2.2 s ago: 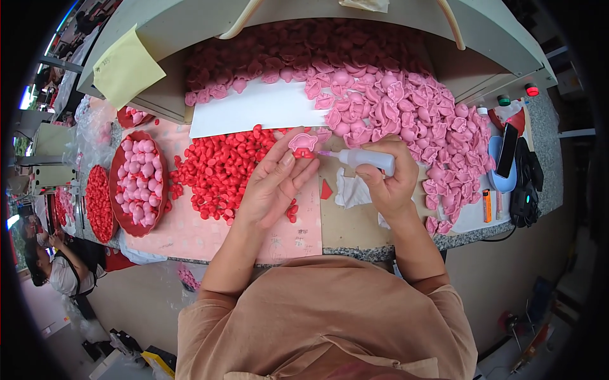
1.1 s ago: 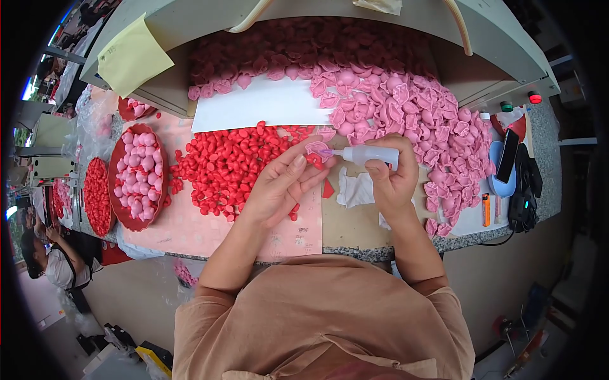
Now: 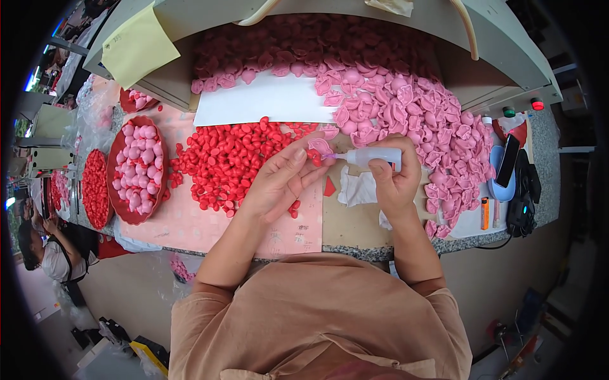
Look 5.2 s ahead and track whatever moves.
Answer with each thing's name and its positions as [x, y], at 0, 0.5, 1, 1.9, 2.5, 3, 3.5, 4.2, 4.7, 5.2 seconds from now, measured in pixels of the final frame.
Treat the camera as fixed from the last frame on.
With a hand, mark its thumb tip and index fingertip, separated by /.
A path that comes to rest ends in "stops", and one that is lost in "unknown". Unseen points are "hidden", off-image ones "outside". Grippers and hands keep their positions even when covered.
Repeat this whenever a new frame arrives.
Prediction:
small glue bottle with purple nozzle: [371, 157] [371, 157] [358, 148] [432, 174] [428, 225] [390, 191] [363, 183] [379, 165] [358, 178] [352, 178]
pink toy half-shell with red feet: [319, 150] [320, 150] [256, 118] [239, 110] [244, 112] [318, 147] [316, 141] [311, 144] [323, 159] [323, 156]
pink toy half-shell: hidden hidden hidden hidden [424, 208] [362, 177] [341, 164] [349, 148] [328, 157] [326, 154]
left hand: [300, 150]/[319, 133] [302, 150]/[320, 133] [234, 123]/[260, 108] [213, 124]/[236, 108] [223, 123]/[252, 104] [288, 143]/[312, 145] [291, 141]/[309, 138] [287, 141]/[311, 130] [305, 151]/[323, 140] [314, 157]/[326, 143]
right hand: [365, 160]/[376, 147] [364, 160]/[374, 149] [346, 156]/[360, 135] [420, 164]/[425, 160] [421, 221]/[429, 207] [363, 189]/[369, 174] [342, 177]/[345, 153] [342, 165]/[345, 136] [332, 173]/[333, 144] [332, 172]/[327, 147]

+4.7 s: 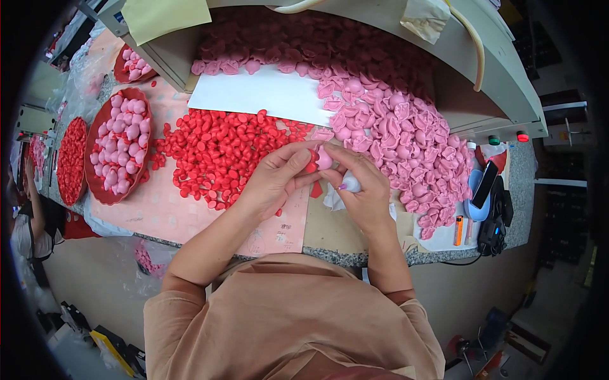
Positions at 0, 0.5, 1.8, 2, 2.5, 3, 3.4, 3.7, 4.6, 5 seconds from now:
small glue bottle with purple nozzle: [350, 182] [344, 182] [337, 170] [338, 167] [343, 170] [342, 168] [338, 168] [337, 173] stops
pink toy half-shell with red feet: [316, 160] [317, 157] [301, 161] [301, 161] [303, 162] [301, 160] [302, 152] [301, 157] [307, 157] [306, 154]
pink toy half-shell: [324, 159] [321, 155] [302, 158] [303, 158] [305, 159] [302, 157] stops
left hand: [301, 149]/[317, 142] [309, 156]/[320, 145] [282, 170]/[287, 145] [282, 170]/[287, 144] [284, 171]/[289, 148] [280, 167]/[287, 145] [291, 161]/[294, 132] [291, 167]/[290, 135] [289, 162]/[298, 139] [291, 161]/[295, 135]
right hand: [324, 175]/[331, 147] [324, 173]/[325, 149] [303, 177]/[306, 146] [309, 172]/[311, 147] [311, 173]/[318, 157] [309, 171]/[317, 155] [307, 165]/[311, 140] [305, 169]/[310, 147] [305, 171]/[316, 144] [308, 170]/[315, 143]

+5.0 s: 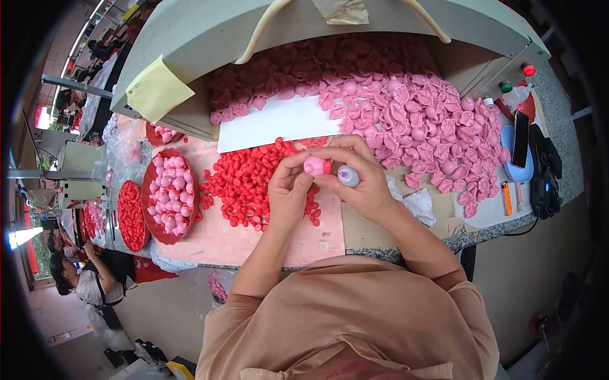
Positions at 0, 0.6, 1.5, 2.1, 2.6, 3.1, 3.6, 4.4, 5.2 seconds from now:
small glue bottle with purple nozzle: [348, 176] [347, 178] [349, 171] [354, 156] stops
pink toy half-shell with red feet: [318, 166] [319, 167] [319, 162] [319, 158] [323, 166] [325, 169] stops
pink toy half-shell: [313, 167] [314, 168] [313, 162] [317, 156] [322, 162] [323, 164] stops
left hand: [306, 176]/[306, 152] [307, 175]/[310, 155] [302, 165]/[311, 147] [303, 159]/[313, 142] [313, 172]/[317, 152] [313, 175]/[318, 157] [314, 177]/[321, 160] [316, 174]/[321, 160] [317, 172]/[322, 158]
right hand: [322, 180]/[319, 155] [319, 181]/[321, 156] [322, 176]/[323, 150] [331, 160]/[325, 150] [333, 168]/[328, 157] [335, 170]/[331, 162] stops

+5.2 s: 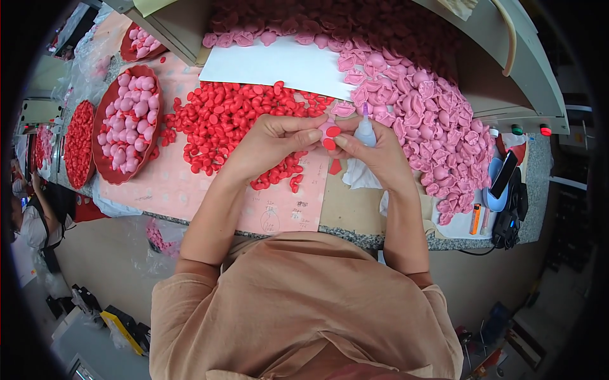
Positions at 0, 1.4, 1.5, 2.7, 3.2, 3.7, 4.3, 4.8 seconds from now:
pink toy half-shell with red feet: [330, 135] [330, 122] [331, 122] [329, 128] stops
left hand: [317, 133]/[324, 119] [321, 130]/[328, 109] [322, 130]/[329, 108] [318, 129]/[326, 110] stops

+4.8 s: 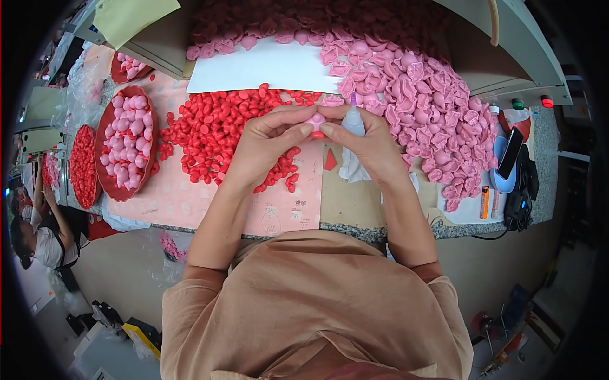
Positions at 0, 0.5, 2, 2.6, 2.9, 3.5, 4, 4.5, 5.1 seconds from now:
small glue bottle with purple nozzle: [353, 123] [352, 123] [360, 120] [366, 126] [375, 123] [377, 171] [365, 184] [350, 144] [336, 120]
pink toy half-shell with red feet: [316, 125] [315, 126] [319, 119] [132, 149] hidden hidden hidden hidden hidden
pink toy half-shell: [316, 121] [315, 122] [318, 117] [131, 148] hidden hidden hidden hidden hidden
pink toy half-shell: hidden hidden hidden hidden hidden hidden hidden [241, 83] [265, 107]
left hand: [307, 127]/[313, 110] [306, 128]/[312, 111] [318, 134]/[311, 103] [144, 144]/[130, 137] [208, 238]/[211, 236] outside [287, 41]/[278, 26] [235, 77]/[247, 60] [261, 95]/[273, 87]
right hand: [327, 128]/[321, 115] [326, 129]/[321, 115] [329, 126]/[322, 97] [357, 108]/[341, 86] [370, 103]/[354, 83] [361, 158]/[354, 136] [342, 181]/[337, 162] [328, 143]/[324, 133] [320, 118]/[330, 108]

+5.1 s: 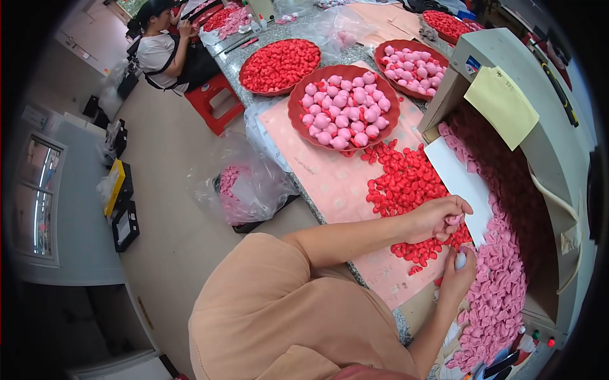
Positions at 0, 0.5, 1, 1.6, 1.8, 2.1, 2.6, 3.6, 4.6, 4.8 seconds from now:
small glue bottle with purple nozzle: [461, 260] [476, 278] [484, 287] [479, 287] [475, 283] [473, 279] [467, 280] [470, 278] stops
pink toy half-shell: [454, 219] [461, 256] [462, 257] [462, 259] [462, 260] [463, 237] [458, 248] [464, 252] [455, 264] [461, 263]
red plastic toy feet piece: hidden [469, 256] [484, 265] [475, 266] [470, 263] [465, 257] [459, 258] [468, 256] [468, 262] [472, 263]
left hand: [462, 214]/[467, 215] [471, 249]/[464, 253] [391, 342]/[397, 341] outside [454, 262]/[473, 257] [464, 230]/[471, 226] [455, 247]/[464, 240] [461, 255]/[470, 249] [467, 256]/[474, 264] [467, 262]/[473, 268]
right hand: [456, 251]/[463, 251] [469, 260]/[471, 251] [479, 263]/[480, 255] [475, 268]/[477, 260] [469, 265]/[474, 255] [465, 260]/[470, 248] [458, 262]/[464, 251] [464, 260]/[460, 252] [467, 262]/[463, 256] [465, 265]/[462, 258]

